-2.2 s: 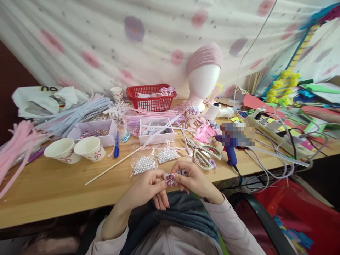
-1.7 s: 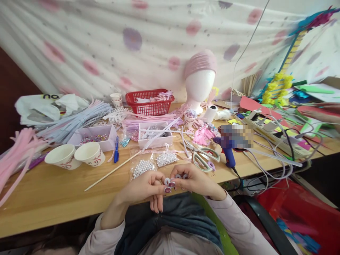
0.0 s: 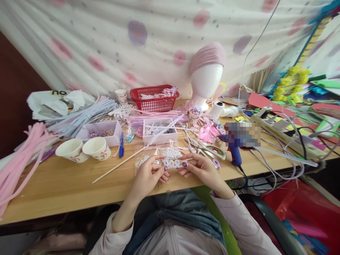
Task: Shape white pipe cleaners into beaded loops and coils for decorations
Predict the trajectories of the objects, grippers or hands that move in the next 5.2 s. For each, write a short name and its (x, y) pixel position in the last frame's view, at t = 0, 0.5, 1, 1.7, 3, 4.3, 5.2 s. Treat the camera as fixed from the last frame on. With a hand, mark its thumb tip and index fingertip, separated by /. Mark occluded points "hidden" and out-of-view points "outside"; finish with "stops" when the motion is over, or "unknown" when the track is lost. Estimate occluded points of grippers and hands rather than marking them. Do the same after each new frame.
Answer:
white pipe cleaner with a row of loops: (173, 164) (171, 163) (175, 162) (170, 160) (171, 157) (131, 158) (128, 159)
long white pipe cleaner: hidden hidden hidden hidden hidden (165, 113) (166, 162)
left hand: (169, 167)/(166, 159) (172, 164)/(169, 165) (171, 164)/(170, 166) (169, 163)/(168, 163) (167, 161)/(166, 162) (129, 167)/(126, 160) (156, 175)/(158, 191)
right hand: (183, 163)/(180, 160) (178, 164)/(175, 161) (173, 168)/(170, 170) (174, 163)/(174, 168) (170, 164)/(170, 166) (173, 116)/(170, 118) (177, 151)/(171, 154)

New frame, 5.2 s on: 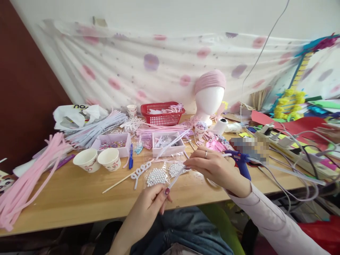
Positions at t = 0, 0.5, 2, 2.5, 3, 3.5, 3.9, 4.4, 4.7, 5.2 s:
long white pipe cleaner: (178, 176) (177, 178) (176, 181) (186, 177) (185, 178) (182, 177) (181, 179) (186, 174) (186, 175) (184, 178)
left hand: (168, 188)/(169, 206) (157, 178)/(159, 172) (151, 175)/(145, 168) (162, 171)/(160, 166) (163, 170)/(162, 169) (164, 167)/(165, 171) (161, 169)/(162, 169) (171, 172)/(168, 183) (175, 174)/(169, 188) (175, 174)/(165, 183)
right hand: (189, 165)/(182, 168) (184, 179)/(180, 180) (185, 184)/(183, 189) (185, 182)/(182, 179) (186, 177)/(182, 181) (187, 174)/(182, 177) (185, 179)/(179, 178) (193, 172)/(184, 173) (192, 173)/(185, 173) (189, 175)/(183, 177)

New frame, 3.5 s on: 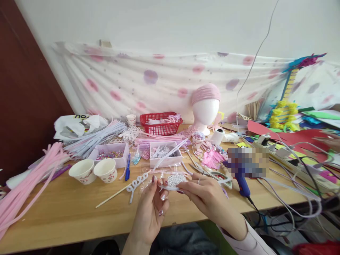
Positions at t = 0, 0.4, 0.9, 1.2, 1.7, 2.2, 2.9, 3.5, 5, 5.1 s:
long white pipe cleaner: (177, 190) (177, 191) (182, 187) (182, 187) (180, 190) (180, 187) (179, 192) (179, 192) (188, 189) (189, 189)
left hand: (159, 179)/(160, 183) (157, 181)/(158, 181) (166, 184)/(163, 196) (170, 187)/(164, 202) (171, 187)/(161, 197) (161, 179)/(162, 185) (175, 187)/(162, 197) (177, 186)/(165, 199) (172, 193)/(179, 187) (172, 192)/(179, 186)
right hand: (183, 187)/(177, 189) (180, 192)/(175, 191) (188, 184)/(180, 185) (187, 186)/(180, 186) (184, 188)/(179, 190) (184, 186)/(179, 187) (183, 190)/(178, 194) (178, 194)/(173, 197) (182, 193)/(181, 192) (183, 195)/(183, 194)

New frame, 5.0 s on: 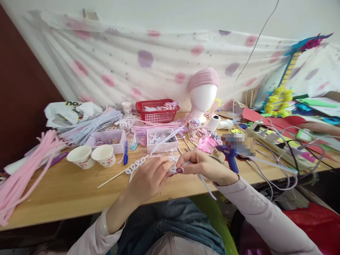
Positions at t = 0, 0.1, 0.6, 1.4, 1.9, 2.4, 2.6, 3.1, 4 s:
long white pipe cleaner: (183, 169) (184, 169) (195, 176) (177, 166) (190, 162) (177, 169) (187, 165) (175, 170) (161, 168)
left hand: (168, 173)/(175, 167) (169, 172)/(175, 167) (172, 172)/(174, 172) (177, 165)/(173, 170) (176, 168)/(174, 176) (175, 169)/(173, 177) (172, 171)/(176, 174) (174, 167)/(166, 176) (160, 163)/(159, 172)
right hand: (177, 172)/(176, 172) (178, 174)/(178, 173) (179, 173)/(177, 173) (181, 172)/(180, 178) (184, 166)/(186, 168) (181, 172)/(180, 177) (182, 168)/(182, 172) (177, 172)/(176, 178) (164, 170)/(163, 175)

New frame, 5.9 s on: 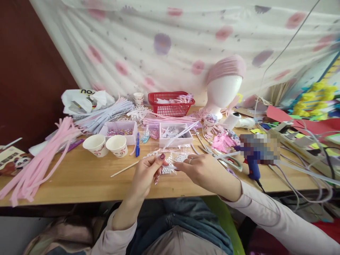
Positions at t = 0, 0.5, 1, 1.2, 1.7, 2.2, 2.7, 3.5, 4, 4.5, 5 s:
long white pipe cleaner: (171, 166) (168, 159) (168, 167) (166, 169) (161, 172) (172, 173) (171, 178) (175, 172) (181, 172) (193, 179) (201, 185)
left hand: (166, 154)/(166, 166) (162, 153)/(167, 167) (169, 157)/(168, 178) (172, 161)/(169, 175) (162, 161)/(164, 167) (171, 163)/(176, 163) (169, 165)/(176, 169) (171, 162)/(177, 160) (171, 163)/(178, 164) (178, 175)/(186, 171) (181, 177)/(187, 181)
right hand: (184, 166)/(179, 168) (183, 161)/(181, 169) (178, 167)/(176, 175) (179, 170)/(177, 177) (172, 174)/(172, 178) (179, 178)/(184, 189) (179, 171)/(173, 172) (176, 170)/(178, 175) (178, 169)/(174, 173) (188, 174)/(189, 178) (194, 178)/(192, 180)

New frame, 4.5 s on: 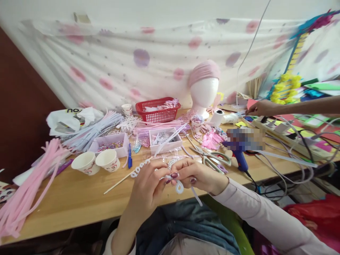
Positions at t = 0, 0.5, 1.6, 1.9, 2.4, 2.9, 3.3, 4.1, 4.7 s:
long white pipe cleaner: (180, 181) (189, 186) (178, 179) (175, 171) (174, 162) (171, 167) (175, 171) (172, 178) (172, 170)
left hand: (167, 180)/(173, 175) (169, 182)/(176, 185) (173, 178)/(173, 187) (175, 172)/(172, 179) (171, 163)/(169, 158) (171, 161)/(171, 165) (176, 171)/(171, 178) (169, 177)/(160, 173) (137, 174)/(136, 176)
right hand: (174, 178)/(176, 181) (182, 181)/(180, 183) (180, 181)/(183, 188) (179, 174)/(181, 182) (179, 165)/(173, 171) (175, 170)/(172, 176) (183, 168)/(177, 172) (181, 178)/(180, 185) (178, 172)/(176, 176)

